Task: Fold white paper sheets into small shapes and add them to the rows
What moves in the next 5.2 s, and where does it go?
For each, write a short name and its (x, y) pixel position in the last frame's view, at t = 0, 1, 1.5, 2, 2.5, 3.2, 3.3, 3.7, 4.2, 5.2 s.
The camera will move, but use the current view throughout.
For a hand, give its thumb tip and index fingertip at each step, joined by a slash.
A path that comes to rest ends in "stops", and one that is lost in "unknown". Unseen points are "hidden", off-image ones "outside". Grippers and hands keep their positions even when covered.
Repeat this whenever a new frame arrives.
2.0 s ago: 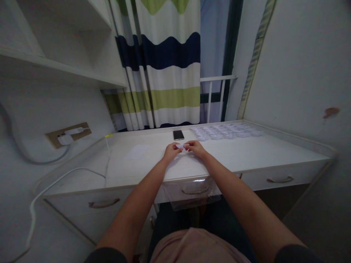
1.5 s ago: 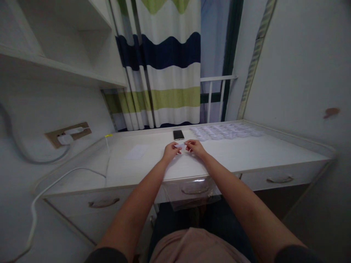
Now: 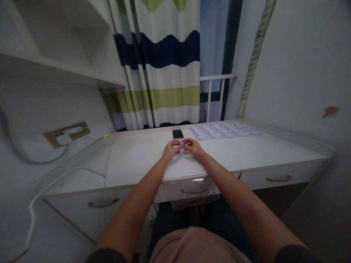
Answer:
left hand: (183, 147)/(180, 144) (183, 147)/(178, 145) (186, 150)/(183, 149) (187, 151)/(185, 151) (187, 151)/(185, 151) (185, 148)/(182, 147) (185, 147)/(182, 147) (184, 148)/(182, 149) (182, 146)/(181, 147) (175, 139)/(176, 141)
right hand: (181, 147)/(181, 143) (182, 145)/(182, 144) (182, 147)/(182, 147) (182, 146)/(183, 148) (183, 146)/(182, 147) (183, 146)/(184, 147) (182, 147)/(184, 148) (183, 146)/(184, 148) (182, 146)/(183, 148) (185, 140)/(188, 141)

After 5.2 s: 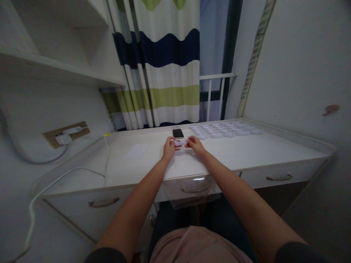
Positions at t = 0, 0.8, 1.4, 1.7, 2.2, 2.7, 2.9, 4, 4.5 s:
left hand: (175, 139)/(176, 140) (182, 144)/(180, 144) (182, 144)/(181, 143) (182, 144)/(180, 142) (182, 146)/(181, 146) (183, 146)/(181, 146) (183, 146)/(182, 147) (177, 139)/(177, 143) (179, 140)/(179, 141)
right hand: (185, 139)/(188, 140) (183, 143)/(184, 142) (184, 142)/(185, 140) (183, 144)/(183, 142) (183, 146)/(182, 146) (184, 143)/(185, 142) (184, 144)/(184, 144) (185, 139)/(186, 141) (188, 137)/(189, 138)

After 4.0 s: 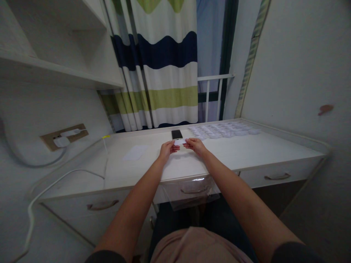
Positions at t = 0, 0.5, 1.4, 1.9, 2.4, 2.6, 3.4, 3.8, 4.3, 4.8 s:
folded white paper: (180, 142) (182, 142) (181, 149) stops
left hand: (175, 140)/(175, 144) (177, 141)/(178, 142) (183, 147)/(180, 148) stops
right hand: (183, 140)/(185, 142) (187, 138)/(187, 139) (183, 144)/(182, 141) (181, 147)/(180, 143) (182, 145)/(181, 144) (182, 147)/(180, 145) (183, 148)/(181, 144) stops

